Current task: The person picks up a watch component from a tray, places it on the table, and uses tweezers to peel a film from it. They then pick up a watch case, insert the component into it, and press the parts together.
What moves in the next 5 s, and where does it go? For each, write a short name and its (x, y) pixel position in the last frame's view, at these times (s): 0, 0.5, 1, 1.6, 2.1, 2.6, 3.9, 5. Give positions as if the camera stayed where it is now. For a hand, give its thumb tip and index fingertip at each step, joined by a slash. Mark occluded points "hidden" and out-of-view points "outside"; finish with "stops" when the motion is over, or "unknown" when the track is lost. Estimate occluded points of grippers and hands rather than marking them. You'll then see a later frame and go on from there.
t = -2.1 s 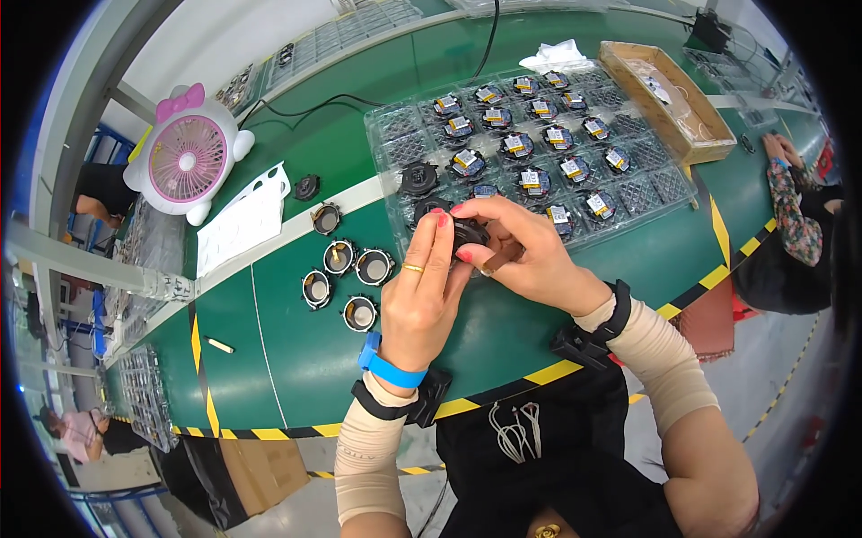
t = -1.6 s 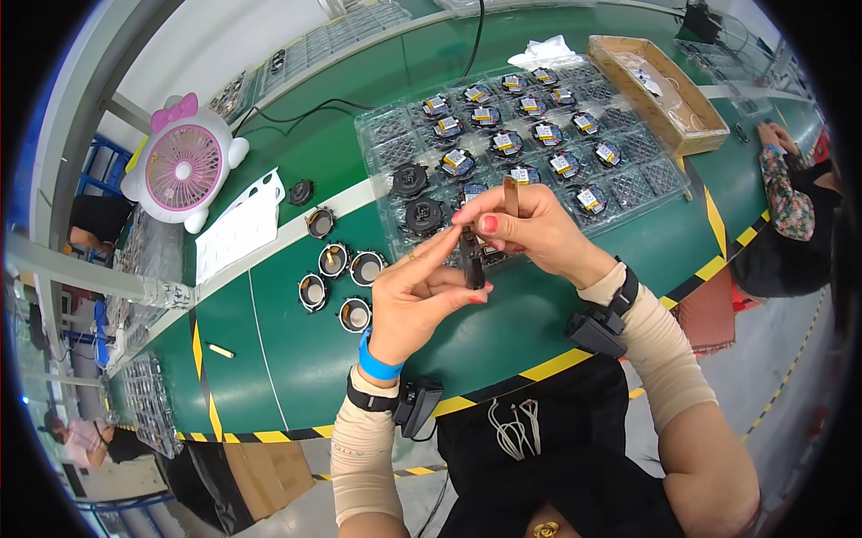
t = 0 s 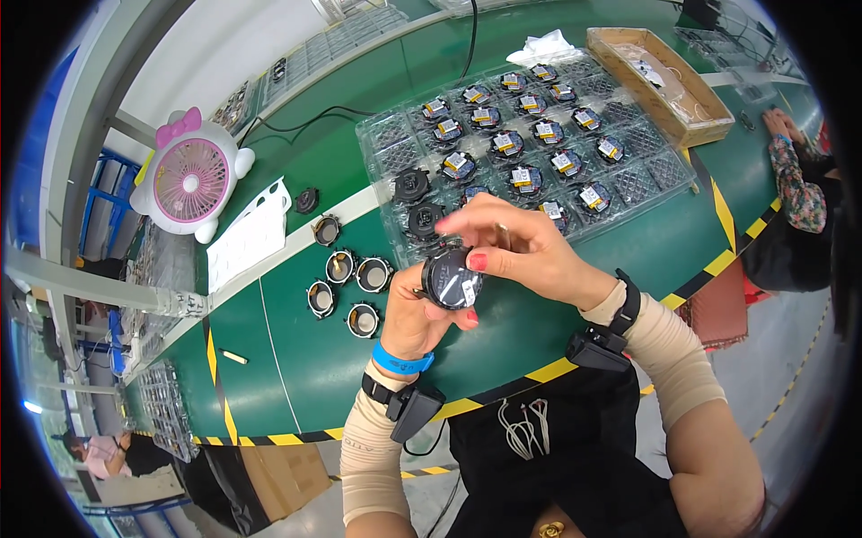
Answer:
black round watch case with screen: (451, 278) (446, 272) (439, 267) (442, 274) (438, 275) (454, 254) stops
metal tweezers with yellow end: (504, 237) (513, 244) (508, 242) (504, 275) (499, 281) (491, 218) (501, 226) (514, 231)
left hand: (437, 312)/(461, 277) (419, 291)/(454, 260) (414, 291)/(449, 250) (419, 295)/(454, 245) (425, 298)/(451, 240) (461, 269)/(432, 230) (458, 267)/(430, 226) (464, 274)/(425, 236)
right hand: (471, 263)/(450, 244) (471, 260)/(453, 236) (466, 277)/(451, 230) (464, 302)/(445, 236) (463, 317)/(444, 231) (474, 253)/(445, 225) (465, 264)/(446, 225) (473, 257)/(452, 238)

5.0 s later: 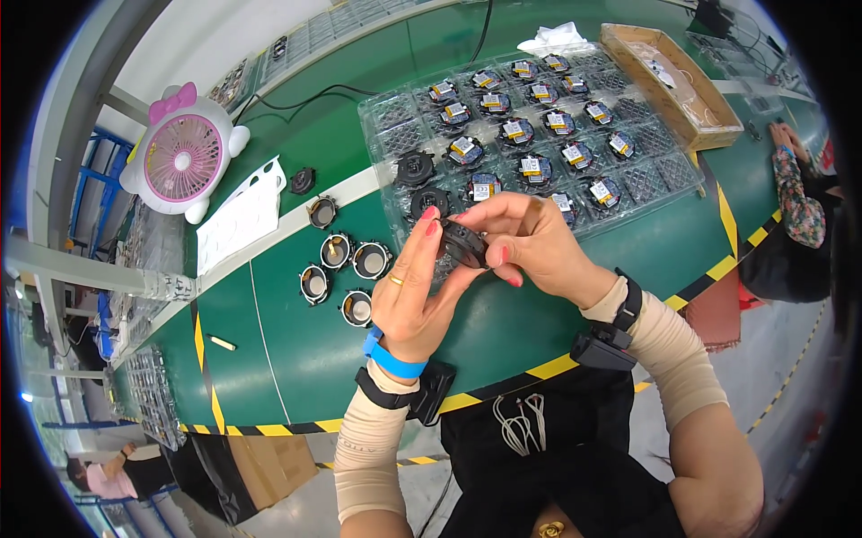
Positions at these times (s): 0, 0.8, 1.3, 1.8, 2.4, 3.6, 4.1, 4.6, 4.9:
black round watch case with screen: (461, 246) (471, 295) (492, 301) (540, 328) (517, 337) (502, 341) (501, 346) (497, 350) (492, 342)
metal tweezers with yellow end: (528, 221) (490, 223) (528, 248) (599, 307) (578, 325) (569, 325) (567, 328) (567, 335) (564, 336)
left hand: (470, 262)/(433, 220) (466, 310)/(431, 226) (493, 319)/(474, 262) (530, 342)/(511, 313) (519, 352)/(497, 331) (509, 357)/(484, 333) (505, 359)/(478, 336) (499, 363)/(477, 336) (497, 357)/(474, 334)
right hand: (483, 245)/(462, 224) (473, 272)/(478, 266) (504, 286)/(489, 274) (549, 339)/(518, 303) (549, 345)/(515, 315) (526, 342)/(499, 322) (525, 353)/(498, 325) (522, 360)/(497, 330) (516, 355)/(492, 325)

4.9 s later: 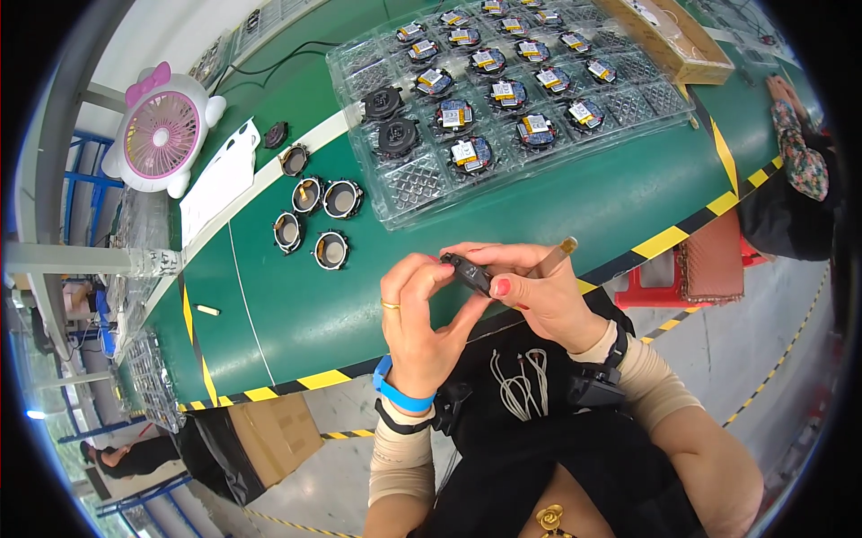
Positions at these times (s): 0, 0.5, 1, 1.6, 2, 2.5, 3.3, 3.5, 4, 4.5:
black round watch case with screen: (469, 273) (473, 271) (464, 260) (461, 240) (460, 240) (460, 237) (449, 243) (436, 249) (431, 258) (426, 275)
watch module with labeled battery: hidden hidden (456, 265) (424, 234) (424, 234) (401, 243) (392, 257) (395, 278) (394, 288) (395, 293)
metal tweezers with yellow end: (550, 262) (552, 252) (541, 233) (509, 237) (509, 245) (508, 254) (491, 270) (489, 262) (489, 263) (479, 247)
left hand: (478, 294)/(446, 263) (476, 290)/(450, 248) (468, 289)/(442, 237) (421, 250)/(424, 212) (420, 248)/(423, 212) (402, 244)/(405, 225) (390, 260)/(385, 237) (399, 278)/(385, 246) (412, 275)/(408, 257) (374, 279)/(392, 255)
right hand: (495, 284)/(467, 254) (496, 271)/(470, 249) (487, 248)/(469, 232) (468, 212)/(469, 230) (470, 215)/(466, 232) (479, 213)/(469, 232) (475, 229)/(449, 221) (463, 234)/(442, 222) (451, 249)/(435, 233) (440, 260)/(428, 238)

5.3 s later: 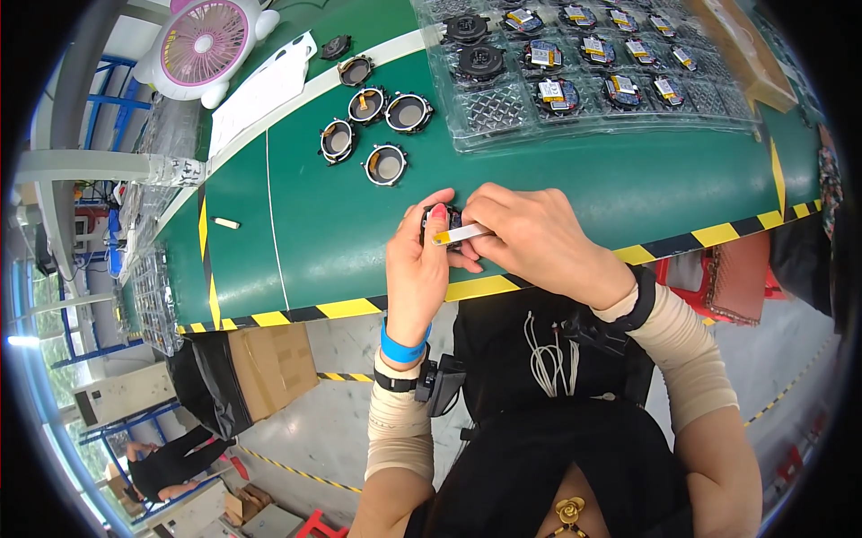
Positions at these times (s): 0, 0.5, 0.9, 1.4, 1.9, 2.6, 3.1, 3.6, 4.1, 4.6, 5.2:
black round watch case with screen: (495, 215) (493, 221) (486, 232) (468, 217) (487, 227) (494, 198) (475, 204) (479, 208) (365, 220) (310, 228) (296, 241)
watch module with labeled battery: (439, 223) (422, 213) (411, 204) stops
metal tweezers with yellow end: (465, 233) (485, 190) (486, 189) (525, 191) (488, 216) (510, 190) (532, 138) (584, 86) (713, 44) (539, 102) (500, 166)
tiny metal watch button: hidden hidden hidden hidden hidden hidden (485, 157) (514, 90) (495, 95) (483, 99) (451, 192)
left hand: (438, 208)/(451, 197) (416, 209)/(396, 186) (498, 243)/(469, 186) (461, 238)/(449, 177) (490, 250)/(465, 182) (495, 219)/(468, 165) (457, 209)/(462, 166) (445, 205)/(479, 164) (340, 213)/(383, 179) (318, 221)/(307, 204) (454, 212)/(438, 188)
right hand: (480, 232)/(483, 223) (488, 200)/(496, 191) (479, 203)/(481, 201) (511, 199)/(500, 180) (505, 213)/(498, 194) (514, 186)/(507, 171) (507, 159)/(491, 163) (534, 74)/(495, 89) unknown

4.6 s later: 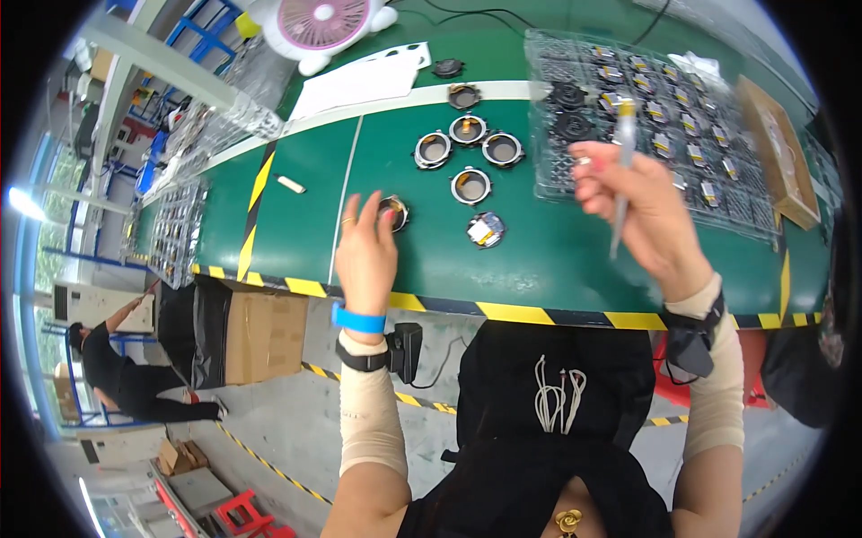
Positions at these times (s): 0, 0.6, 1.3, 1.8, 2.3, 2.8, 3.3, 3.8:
metal tweezers with yellow end: (622, 178) (580, 216) (618, 222) (598, 239) (603, 210) (602, 200) (599, 148) (595, 166)
tiny metal watch button: (583, 161) (535, 225) (580, 215) (552, 234) (574, 210) hidden hidden hidden
left hand: (397, 211)/(389, 193) (529, 241)/(525, 218) (520, 231)/(530, 213) (537, 242)/(540, 232) (490, 232)/(496, 258) (516, 226)/(526, 213) (511, 219)/(524, 240) (464, 223)/(468, 206)
right hand: (600, 162)/(576, 150) (551, 221)/(534, 217) (596, 213)/(578, 217) (574, 233)/(558, 234) (580, 213)/(570, 216) (577, 203)/(578, 213) (593, 160)/(603, 177) (588, 174)/(590, 187)

